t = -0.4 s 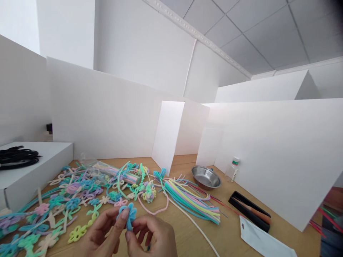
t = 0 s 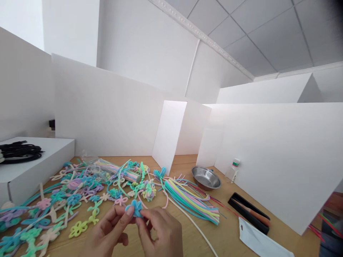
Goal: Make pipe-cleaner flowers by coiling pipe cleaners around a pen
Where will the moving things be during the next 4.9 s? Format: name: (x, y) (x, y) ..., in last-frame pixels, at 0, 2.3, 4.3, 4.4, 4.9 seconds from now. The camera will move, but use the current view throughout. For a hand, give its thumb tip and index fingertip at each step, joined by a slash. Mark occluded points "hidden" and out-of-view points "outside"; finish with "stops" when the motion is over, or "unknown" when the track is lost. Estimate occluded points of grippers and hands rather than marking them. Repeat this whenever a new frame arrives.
light blue pipe-cleaner flower: (135, 209) (131, 213) (130, 212) stops
right hand: (141, 218)/(138, 218) (143, 220)/(138, 220) (140, 215)/(143, 214) (143, 212)/(144, 211) (139, 218)/(138, 212)

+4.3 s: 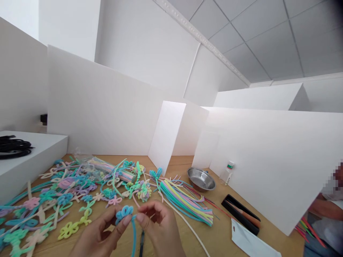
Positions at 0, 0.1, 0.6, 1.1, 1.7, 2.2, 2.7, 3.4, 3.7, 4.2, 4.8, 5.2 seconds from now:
light blue pipe-cleaner flower: (126, 213) (124, 213) (124, 213) (128, 214) (126, 216) (124, 220) (126, 218) (128, 219) (126, 215) (127, 217) stops
right hand: (137, 216)/(139, 215) (139, 213)/(141, 212) (136, 219)/(135, 214) (136, 217)/(134, 220) (137, 222)/(133, 220) (137, 224)/(132, 217) (138, 222)/(134, 218) (137, 219)/(139, 222) (141, 215)/(138, 214) (140, 215)/(136, 211) (132, 227)/(134, 226) (134, 228)/(134, 232)

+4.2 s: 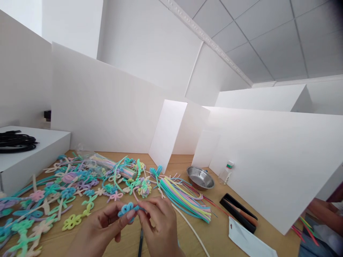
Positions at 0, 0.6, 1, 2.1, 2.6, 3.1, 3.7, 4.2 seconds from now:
light blue pipe-cleaner flower: (128, 210) (127, 213) (127, 212) (127, 216) (129, 214) (134, 219) stops
left hand: (137, 213)/(135, 215) (135, 215)/(136, 210) (134, 214)/(133, 211) (133, 210)/(133, 208) (138, 214)/(137, 205) (136, 212)/(138, 212) (139, 221)/(136, 215) (138, 222)/(136, 213)
right hand: (141, 209)/(137, 204) (134, 219)/(135, 218) (135, 220)/(135, 224) (133, 218)/(136, 222) (139, 212)/(136, 204) (142, 213)/(142, 219) (141, 218)/(142, 223) (143, 218)/(146, 224)

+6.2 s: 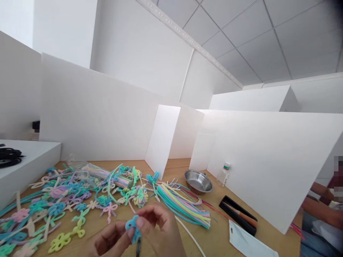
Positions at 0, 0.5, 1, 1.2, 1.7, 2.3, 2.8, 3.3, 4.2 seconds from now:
light blue pipe-cleaner flower: (133, 226) (135, 226) (133, 238) (133, 237) (135, 219) (130, 218) (139, 241) outside outside
right hand: (136, 223)/(136, 216) (140, 215)/(139, 220) (136, 229)/(140, 228) (140, 228)/(141, 229) (140, 216)/(138, 217) (133, 229)/(128, 222) outside outside outside

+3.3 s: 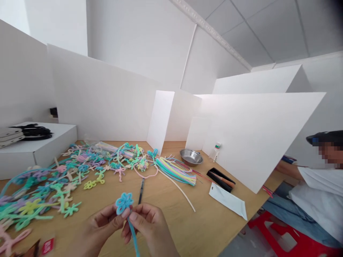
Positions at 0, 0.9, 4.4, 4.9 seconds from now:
light blue pipe-cleaner flower: (125, 204) (96, 246) outside outside
right hand: (131, 217)/(125, 221) outside outside outside

